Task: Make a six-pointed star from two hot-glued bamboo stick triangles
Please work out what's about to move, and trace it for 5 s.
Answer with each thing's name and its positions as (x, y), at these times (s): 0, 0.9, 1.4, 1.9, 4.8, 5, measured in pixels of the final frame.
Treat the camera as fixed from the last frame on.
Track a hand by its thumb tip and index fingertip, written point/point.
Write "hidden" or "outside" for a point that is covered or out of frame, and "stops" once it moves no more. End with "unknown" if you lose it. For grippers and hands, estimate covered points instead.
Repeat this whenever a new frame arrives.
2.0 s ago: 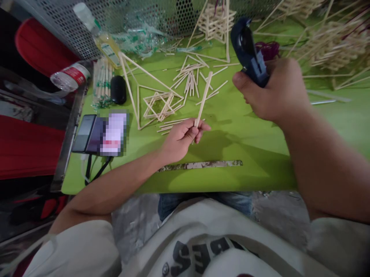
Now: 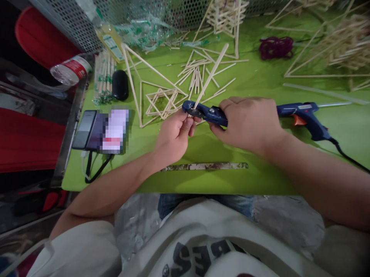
dark blue cutting shears: (207, 113) (204, 112) (203, 114) (203, 110) (269, 75) (269, 75)
bunch of bamboo sticks: (208, 82) (206, 83) (202, 88) (191, 116) (197, 132) (197, 132)
left hand: (198, 114)/(198, 125) (202, 110)/(195, 125) (200, 115)/(195, 126) (196, 116)/(199, 125) (185, 137)/(189, 134) (185, 137)/(190, 132)
right hand: (215, 123)/(221, 116) (213, 122)/(218, 119) (207, 123)/(219, 127) (197, 119)/(218, 122) (280, 95)/(293, 92) (281, 94)/(289, 95)

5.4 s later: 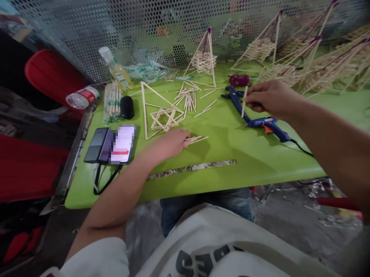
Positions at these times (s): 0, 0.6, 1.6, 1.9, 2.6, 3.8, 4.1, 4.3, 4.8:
bunch of bamboo sticks: (194, 140) (193, 141) (192, 141) (193, 141) (192, 140) (185, 142) stops
short bamboo stick: (244, 102) (205, 110) hidden hidden hidden hidden hidden hidden hidden
left hand: (186, 144)/(187, 142) (187, 146)/(188, 142) (185, 149)/(189, 144) (187, 149)/(189, 141) (187, 149)/(189, 141) (177, 143)/(175, 144) (178, 136)/(174, 140) (178, 138)/(175, 136) (179, 139)/(177, 135)
right hand: (240, 100)/(246, 104) (210, 107)/(214, 108) (219, 86)/(217, 88) (214, 95)/(216, 92) (201, 88)/(201, 88) (204, 130)/(205, 133) (201, 133)/(199, 136) (209, 133)/(206, 132) (202, 138)/(201, 140)

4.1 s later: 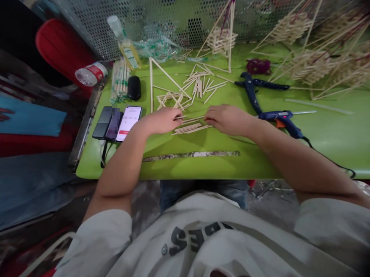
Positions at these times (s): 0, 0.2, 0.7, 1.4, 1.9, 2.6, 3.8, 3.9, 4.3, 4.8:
bunch of bamboo sticks: (188, 129) (188, 129) (188, 129) (188, 129) (191, 127) (199, 128) (197, 134) (198, 133) (182, 105) (191, 109)
few short bamboo sticks: hidden hidden hidden hidden hidden hidden (206, 105) (209, 94) (202, 102) hidden
left hand: (182, 122)/(178, 125) (183, 124)/(180, 122) (184, 125)/(182, 121) (183, 120)/(183, 116) (186, 129)/(182, 118) (187, 131)/(188, 128) (184, 140)/(183, 143) (190, 138)/(186, 142) (191, 108)/(194, 112) (200, 112)/(202, 116)
right hand: (207, 121)/(204, 124) (215, 123)/(212, 121) (207, 126)/(206, 129) (214, 121)/(210, 126) (212, 115)/(212, 112) (200, 109)/(195, 109) (220, 110)/(218, 110) (220, 103)/(219, 105) (205, 112)/(203, 117) (205, 122)/(203, 122)

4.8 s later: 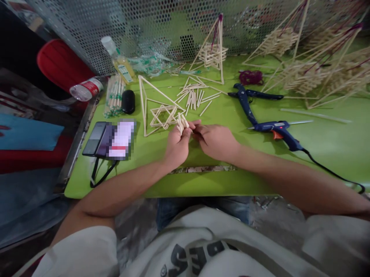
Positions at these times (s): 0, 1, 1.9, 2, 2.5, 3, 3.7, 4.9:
bunch of bamboo sticks: (183, 124) (193, 132) (194, 130) (188, 128) (189, 126) (193, 134) (184, 123) (206, 152)
left hand: (193, 126)/(195, 130) (204, 137)/(202, 135) (204, 134)/(201, 139) (199, 130)/(199, 135) (200, 130)/(200, 134) (211, 142)/(205, 144) (195, 125)/(200, 128) (182, 113)/(187, 123)
right hand: (199, 134)/(197, 133) (197, 138)/(189, 121) (195, 130)/(202, 134) (199, 123)/(208, 130) (202, 139)/(197, 132) (195, 134)/(197, 136) (204, 142)/(213, 145) (204, 139)/(206, 143)

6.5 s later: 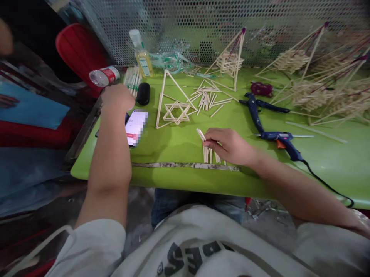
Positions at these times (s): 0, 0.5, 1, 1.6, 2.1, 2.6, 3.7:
pair of long bamboo chopsticks: hidden hidden hidden (203, 116) (222, 129) (256, 92) (236, 108)
clear green-printed chopstick wrapper: hidden hidden hidden (197, 123) (209, 139) hidden hidden
pair of short bamboo sticks: (202, 135) (206, 129) (210, 123) (229, 112) (234, 108) (314, 69) (267, 92)
right hand: (203, 143)/(207, 147) (208, 137)/(211, 142) (213, 131)/(215, 137) (225, 120)/(220, 131) (227, 116)/(218, 128) (311, 62)/(292, 80) (274, 89)/(248, 105)

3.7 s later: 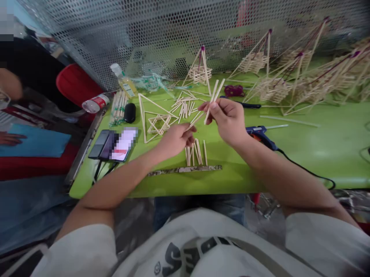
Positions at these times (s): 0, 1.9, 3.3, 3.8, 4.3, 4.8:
dark blue cutting shears: (243, 105) (243, 105) (243, 105) (243, 105) (224, 97) (175, 133)
pair of long bamboo chopsticks: (199, 115) (175, 120) (177, 119) (179, 119) (172, 112) (148, 108)
left hand: (192, 132)/(196, 135) (176, 130)/(183, 135) (183, 134)/(186, 138) (181, 134)/(186, 137) (178, 129)/(182, 131) (162, 119)/(169, 123)
right hand: (211, 99)/(206, 111) (157, 95)/(157, 93) (221, 116)/(216, 115) (242, 116)/(248, 112) (222, 109)/(234, 111) (183, 142)/(178, 131)

